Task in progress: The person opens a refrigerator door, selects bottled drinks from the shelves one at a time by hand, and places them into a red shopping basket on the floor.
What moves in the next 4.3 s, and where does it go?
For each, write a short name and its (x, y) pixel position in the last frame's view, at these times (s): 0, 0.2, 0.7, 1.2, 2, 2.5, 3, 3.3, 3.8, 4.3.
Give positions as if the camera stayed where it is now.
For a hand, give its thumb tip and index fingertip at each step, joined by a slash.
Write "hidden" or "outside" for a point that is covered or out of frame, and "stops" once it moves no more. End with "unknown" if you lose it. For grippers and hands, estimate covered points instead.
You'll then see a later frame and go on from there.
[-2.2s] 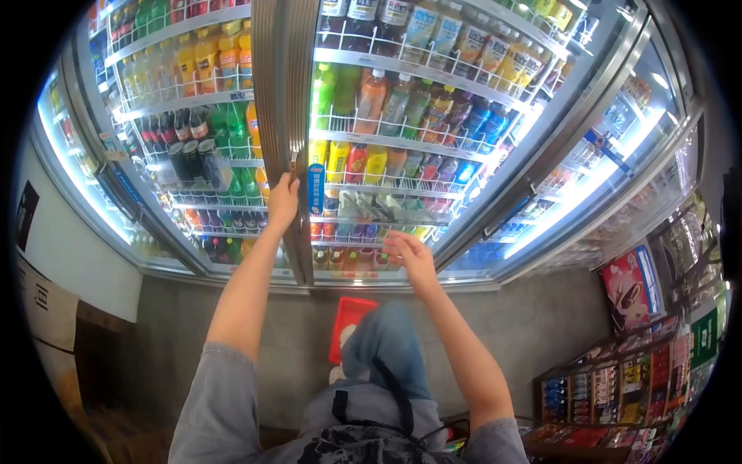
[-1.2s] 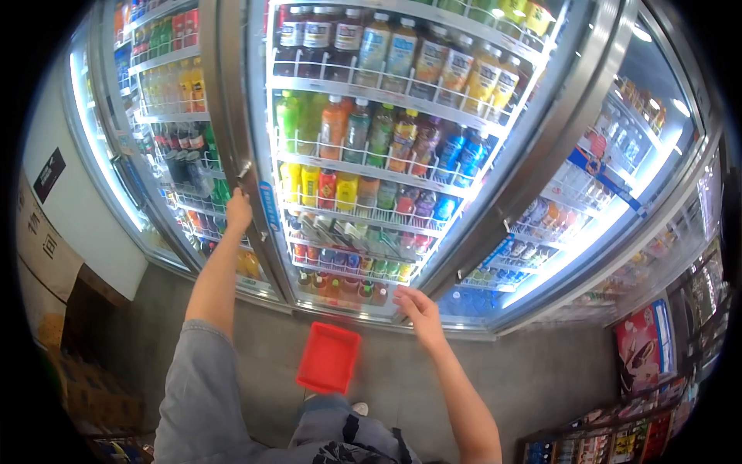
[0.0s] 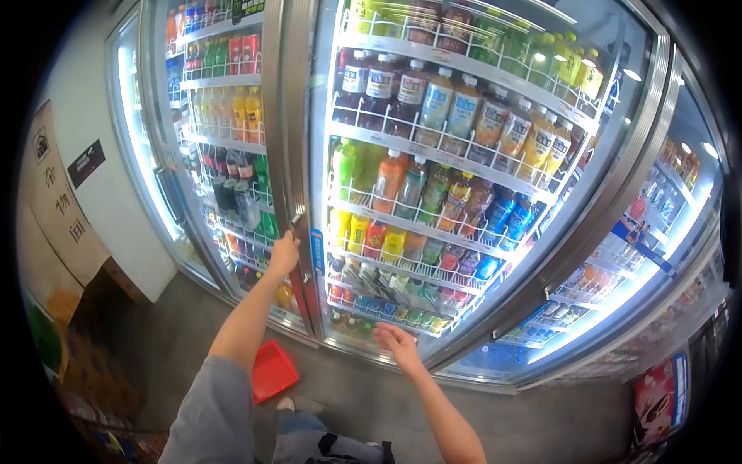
glass refrigerator door: (427, 203) (416, 197) (423, 195) (450, 197) (662, 316) stops
left hand: (297, 241)/(290, 236) (296, 242)/(290, 239) (292, 241)/(290, 240) (260, 319)/(260, 315) (267, 287)/(281, 282) (230, 102)/(250, 93) (324, 115)/(334, 103) (358, 108)/(364, 92) (360, 86)/(362, 70) (368, 91)/(367, 86)
right hand: (384, 331)/(378, 324) (338, 309)/(335, 304) (285, 262)/(295, 254) (184, 288)/(184, 267) (196, 274)/(210, 251) (316, 87)/(337, 77) (363, 94)/(372, 90) (415, 106)/(424, 101) (381, 85)/(389, 79) (377, 100)/(389, 96)

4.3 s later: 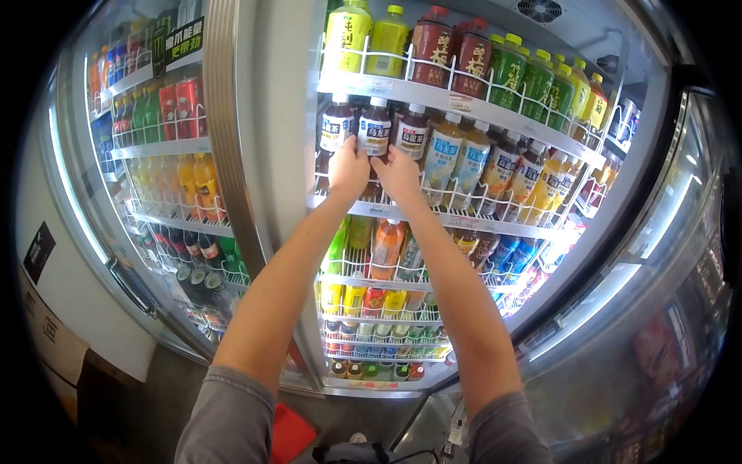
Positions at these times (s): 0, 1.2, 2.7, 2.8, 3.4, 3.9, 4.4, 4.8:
dark tea bottle with white and navy label: (372, 142) (358, 168) (256, 439) (262, 443) (268, 448) (265, 443) (269, 445) (273, 448)
left hand: (360, 149)/(354, 139) (362, 206)/(329, 151) (260, 441)/(250, 439) (265, 444)/(257, 443) (272, 450)/(268, 451) (268, 446)/(264, 445) (275, 449)/(269, 447) (279, 455)/(273, 453)
right hand: (372, 161)/(384, 150) (365, 207)/(390, 170) (266, 446)/(261, 433) (273, 450)/(268, 437) (273, 454)/(273, 445) (271, 449)/(270, 440) (276, 450)/(273, 441) (283, 457)/(279, 449)

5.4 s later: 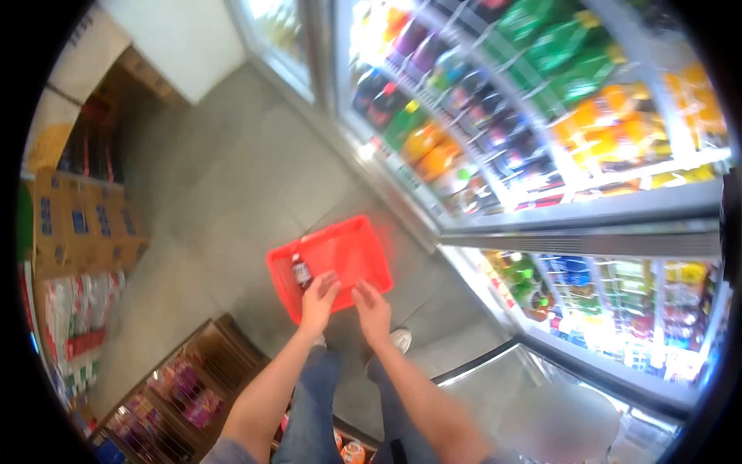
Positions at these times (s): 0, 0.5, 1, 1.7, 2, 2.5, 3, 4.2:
left hand: (337, 285)/(332, 273) (664, 398)/(670, 370) unknown
right hand: (355, 293)/(362, 282) (676, 370)/(677, 349) unknown

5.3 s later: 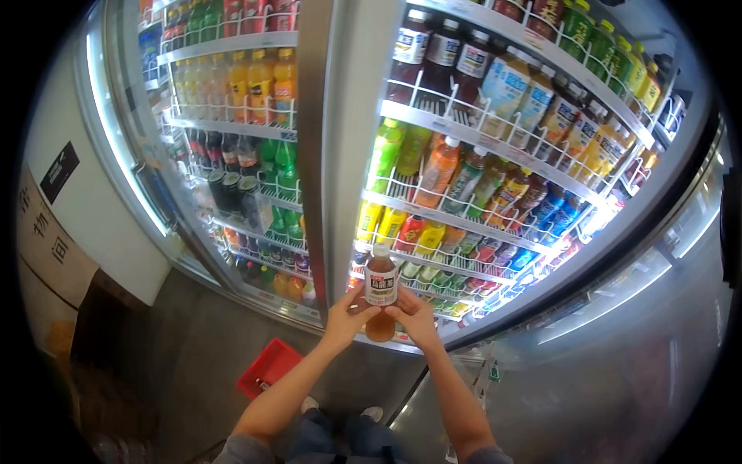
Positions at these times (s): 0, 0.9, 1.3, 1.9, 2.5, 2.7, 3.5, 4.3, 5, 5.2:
brown tea bottle with white and red label: (380, 292) (257, 375) (256, 381) (266, 378) (272, 380) (271, 378) (251, 359) hidden hidden hidden
left hand: (376, 309)/(364, 283) (262, 384)/(255, 378) (262, 388)/(258, 386) (271, 383)/(267, 382) (278, 384)/(272, 384) (281, 388)/(274, 387) (271, 331)/(272, 325) (436, 255)/(441, 241) (532, 164)/(526, 152) (506, 139)/(502, 125)
right hand: (388, 310)/(394, 281) (269, 383)/(272, 373) (268, 392)/(265, 380) (273, 386)/(272, 376) (281, 387)/(278, 377) (279, 389)/(278, 380) (293, 327)/(293, 319) (494, 269)/(494, 252) (584, 213)/(577, 200) (559, 175)/(556, 162)

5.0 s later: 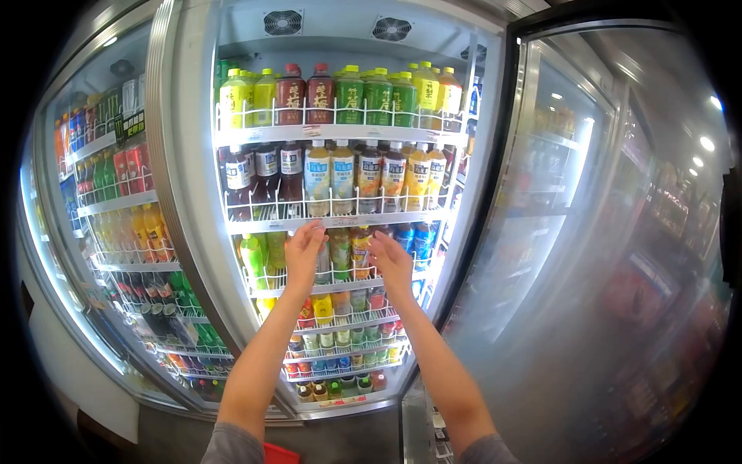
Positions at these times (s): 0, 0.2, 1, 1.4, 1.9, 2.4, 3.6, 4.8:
yellow tea bottle with light blue label: (317, 177) (317, 177) (317, 177) (316, 176) (314, 175) (311, 174) (299, 286) (199, 413)
left hand: (321, 232)/(320, 224) (300, 223)/(299, 213) (299, 188)/(295, 176) (307, 179)/(299, 167) (317, 185)/(305, 174) (311, 187)/(298, 165) (296, 303)/(289, 284) (204, 423)/(196, 413)
right hand: (377, 244)/(376, 235) (350, 227)/(351, 217) (331, 189)/(338, 178) (320, 183)/(332, 173) (309, 187)/(325, 174) (314, 187)/(323, 165) (309, 304)/(314, 277) (211, 421)/(208, 404)

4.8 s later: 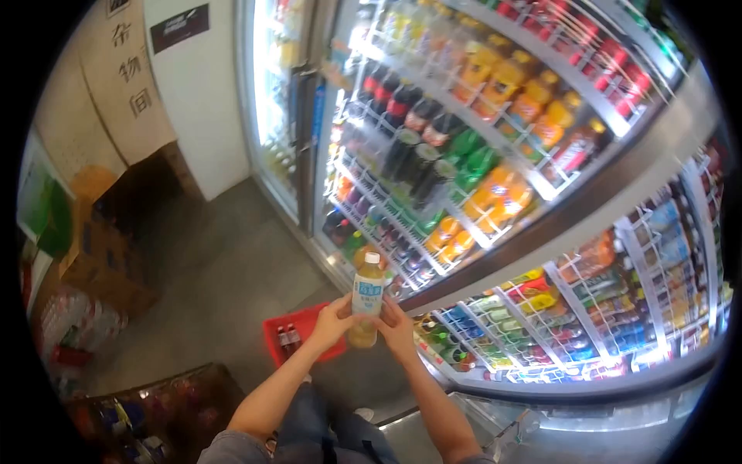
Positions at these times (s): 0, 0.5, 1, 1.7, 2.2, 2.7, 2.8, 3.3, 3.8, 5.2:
yellow tea bottle with light blue label: (366, 299) (303, 322) (303, 336) (306, 333) (308, 334) (307, 333) (307, 333) (307, 333) hidden hidden
left hand: (363, 318)/(359, 292) (306, 335)/(299, 322) (305, 343)/(301, 338) (308, 340)/(305, 336) (307, 341)/(303, 337) (316, 346)/(312, 342) (317, 343)/(313, 341) (338, 323)/(336, 315) (479, 351)/(484, 340) (672, 317)/(673, 305)
right hand: (372, 320)/(384, 295) (310, 335)/(314, 322) (307, 348)/(310, 337) (310, 341)/(313, 332) (312, 341)/(313, 333) (319, 344)/(321, 337) (324, 344)/(326, 339) (367, 330)/(367, 326) (513, 370)/(514, 360) (673, 347)/(673, 335)

